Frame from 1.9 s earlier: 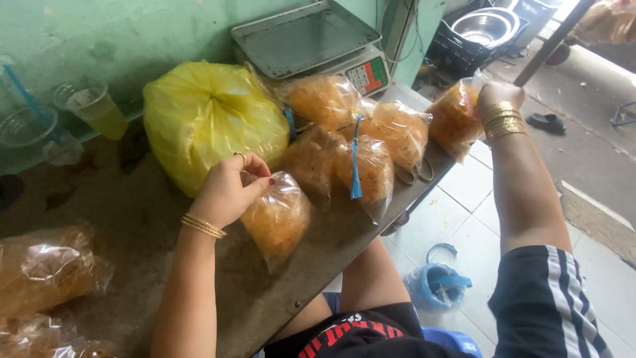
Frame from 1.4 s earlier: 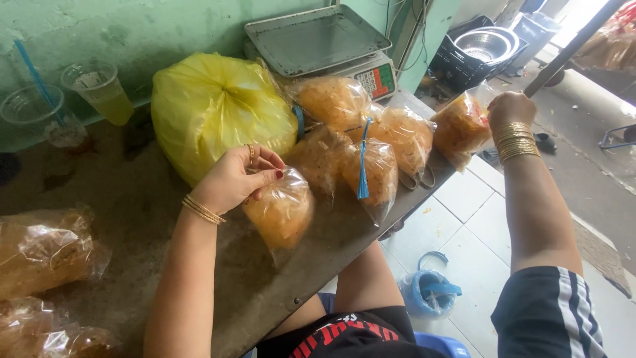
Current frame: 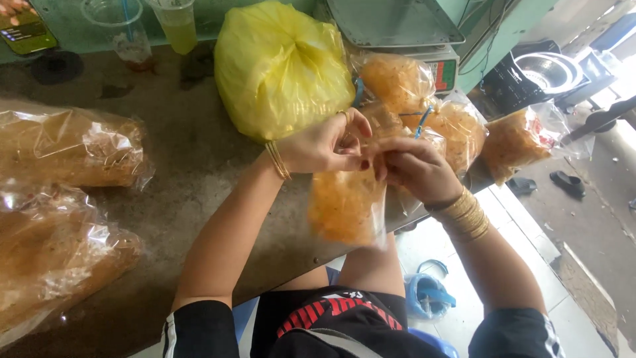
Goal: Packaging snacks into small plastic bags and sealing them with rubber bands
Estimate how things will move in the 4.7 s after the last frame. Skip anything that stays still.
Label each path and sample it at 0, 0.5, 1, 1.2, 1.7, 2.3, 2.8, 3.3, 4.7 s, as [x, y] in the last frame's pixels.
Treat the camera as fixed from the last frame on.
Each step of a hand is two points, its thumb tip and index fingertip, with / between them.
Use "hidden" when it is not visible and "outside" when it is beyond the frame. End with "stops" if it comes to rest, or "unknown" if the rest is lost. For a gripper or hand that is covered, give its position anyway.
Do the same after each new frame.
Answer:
small clear bag of orange snacks: [347, 204] [351, 219] [387, 197] [390, 188] [392, 163] [420, 133] [524, 230] [547, 230] [596, 169]
bunch of snack bags on blue string: [415, 117] [415, 117] [415, 117] [430, 115] [434, 143] [418, 166] [450, 178] [471, 179] [479, 150]
left hand: [367, 168]/[369, 138] [366, 187]/[375, 169] [404, 156]/[400, 158] [410, 148]/[404, 150] [454, 106]/[438, 108] [395, 79]/[385, 79] [401, 138]/[395, 123] [403, 73]/[414, 73] [432, 93]/[416, 112]
right hand: [387, 157]/[369, 155] [377, 193]/[387, 188] [448, 157]/[419, 155] [438, 134]/[423, 134] [460, 100]/[475, 87] [510, 121]/[486, 131] [515, 180]/[520, 167] [589, 154]/[563, 165] unknown

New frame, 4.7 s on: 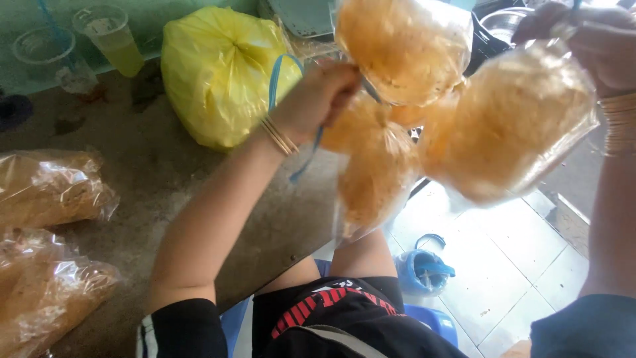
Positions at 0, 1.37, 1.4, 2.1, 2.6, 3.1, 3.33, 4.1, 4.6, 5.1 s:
small clear bag of orange snacks: [522, 124] [321, 173] [333, 167] [362, 112] [389, 129] [416, 145] [429, 134] [421, 127] stops
bunch of snack bags on blue string: [417, 124] [368, 146] [369, 143] [359, 102] [368, 105] [367, 119] [370, 107] [372, 97] [372, 103] [372, 103]
left hand: [359, 76]/[347, 97] [403, 11]/[388, 55] [398, 26]/[383, 63] outside/[374, 21] outside [397, 84]/[391, 89] [388, 93]/[385, 92] [392, 48]/[380, 20] [295, 57]/[288, 37] [351, 113]/[349, 98]

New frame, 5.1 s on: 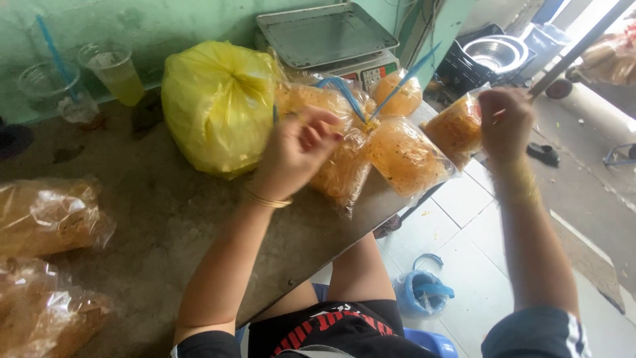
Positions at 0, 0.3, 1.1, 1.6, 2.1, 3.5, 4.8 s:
small clear bag of orange snacks: [52, 217] [52, 217] outside [264, 258] [313, 206] [310, 221] [319, 226]
left hand: [344, 141]/[342, 127] [369, 187]/[371, 187] outside [274, 193]/[278, 188] [280, 234]/[269, 222] [280, 195]/[275, 197] [320, 203]/[321, 196]
right hand: [488, 101]/[477, 104] [386, 177]/[384, 181] [383, 245]/[366, 217] [314, 220]/[291, 165] [357, 217]/[362, 200] [354, 188]/[352, 185] [340, 208]/[341, 202]

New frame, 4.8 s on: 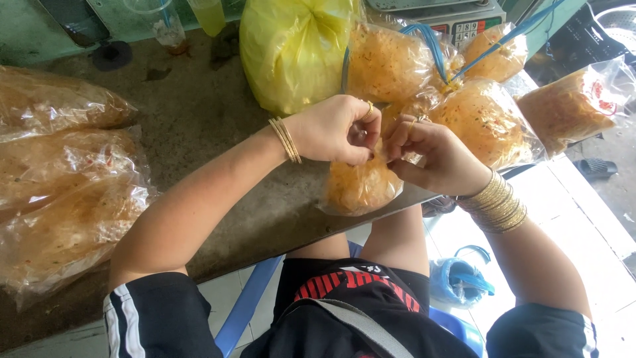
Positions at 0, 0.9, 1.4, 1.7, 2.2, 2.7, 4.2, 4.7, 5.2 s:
small clear bag of orange snacks: [362, 183] [353, 167] [358, 161] [347, 156] [354, 145] [445, 131] [356, 62] [360, 40] [349, 118]
left hand: [367, 156]/[370, 149] [371, 143]/[380, 120] [374, 128]/[379, 118] [369, 123]/[375, 115] [391, 108]/[394, 100] [424, 40]/[421, 49] outside/[364, 1] [354, 17]/[356, 17] [355, 96]/[352, 84]
right hand: [387, 167]/[390, 159] [378, 137]/[381, 121] [391, 132]/[386, 118] [370, 137]/[374, 129] [437, 97]/[359, 76] [362, 113]/[364, 82] [425, 91]/[409, 88] [386, 121]/[365, 93] [380, 106]/[358, 86]

